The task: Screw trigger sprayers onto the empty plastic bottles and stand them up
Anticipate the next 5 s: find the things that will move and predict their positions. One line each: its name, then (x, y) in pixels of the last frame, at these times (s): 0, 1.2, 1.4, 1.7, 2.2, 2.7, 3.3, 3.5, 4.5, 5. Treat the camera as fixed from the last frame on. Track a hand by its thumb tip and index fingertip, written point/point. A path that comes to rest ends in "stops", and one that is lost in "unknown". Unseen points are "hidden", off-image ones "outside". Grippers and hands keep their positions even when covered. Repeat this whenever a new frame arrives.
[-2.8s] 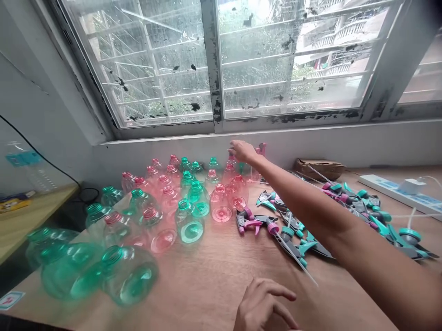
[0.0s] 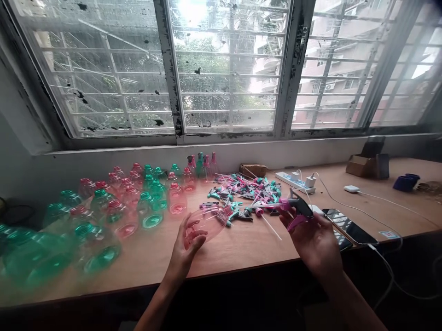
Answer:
clear pink plastic bottle: (206, 226) (222, 238) stops
pink and grey trigger sprayer: (297, 211) (256, 240) stops
left hand: (203, 232)/(192, 213) (220, 251)/(206, 216) (219, 251)/(207, 217) (220, 253)/(205, 216) (220, 253)/(204, 218) (219, 253)/(207, 218) stops
right hand: (314, 211)/(297, 199) (244, 239)/(245, 236) (245, 239)/(245, 236) (246, 240)/(245, 236) (246, 236)/(246, 235) (248, 238)/(247, 235) (246, 241)/(246, 235) (248, 237)/(247, 233) (248, 241)/(246, 235) (247, 241)/(246, 235)

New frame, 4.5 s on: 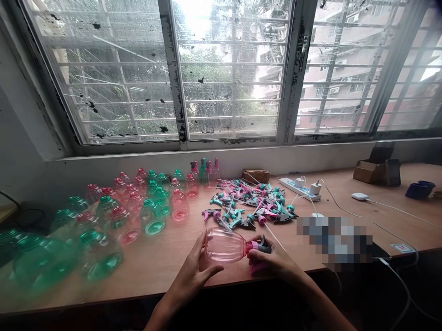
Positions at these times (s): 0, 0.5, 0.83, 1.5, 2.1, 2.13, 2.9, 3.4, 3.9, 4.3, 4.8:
right hand: (250, 251)/(249, 245) (249, 252)/(249, 244) (250, 249)/(250, 244) (249, 251)/(249, 245) (250, 249)/(249, 245) (250, 250)/(249, 245) (250, 250)/(250, 244) (251, 249)/(252, 244) (251, 249)/(252, 245) (251, 249)/(252, 245) (254, 247)/(255, 252)

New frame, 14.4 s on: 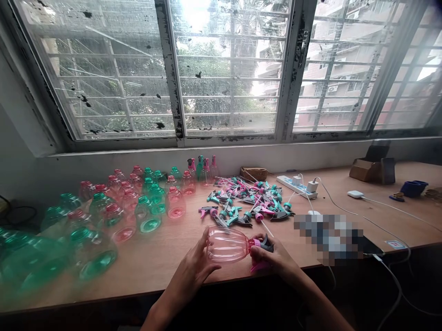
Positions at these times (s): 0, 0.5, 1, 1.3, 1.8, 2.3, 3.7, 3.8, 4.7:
left hand: (218, 264)/(206, 227) (216, 261)/(206, 226) (218, 263)/(207, 227) (216, 260)/(211, 228) (210, 255)/(211, 231) (208, 254)/(211, 242) (209, 256)/(205, 238) (208, 256)/(201, 234) (210, 256)/(213, 235)

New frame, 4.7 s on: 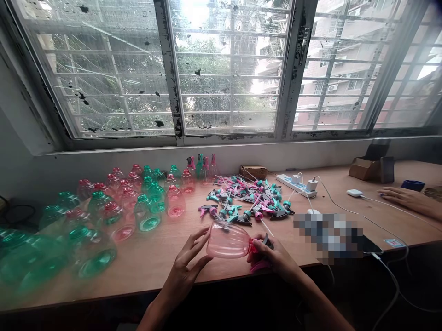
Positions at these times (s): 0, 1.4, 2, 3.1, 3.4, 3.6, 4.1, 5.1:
clear pink plastic bottle: (229, 241) (230, 254) (230, 258) (202, 182) stops
pink and grey trigger sprayer: (262, 247) (261, 254) (260, 255) (204, 166) stops
clear green plastic bottle: (93, 253) (93, 253) (93, 253) (93, 253) (93, 253) (93, 253) (87, 250) (203, 238)
teal and grey trigger sprayer: hidden (221, 222) (221, 222) (221, 222) (221, 222) (221, 222) (221, 222) (298, 226)
left hand: (209, 255)/(212, 234) (218, 279)/(210, 233) (218, 281)/(213, 237) (212, 256)/(202, 226) (216, 265)/(211, 229) (215, 263)/(208, 229) (115, 228)/(52, 226) (201, 251)/(195, 223)
right hand: (253, 240)/(252, 248) (256, 238)/(253, 263) (253, 234)/(258, 264) (207, 164)/(205, 162) (199, 167)/(198, 166) (199, 167)/(202, 160) (227, 228)/(225, 215) (318, 226)/(297, 228)

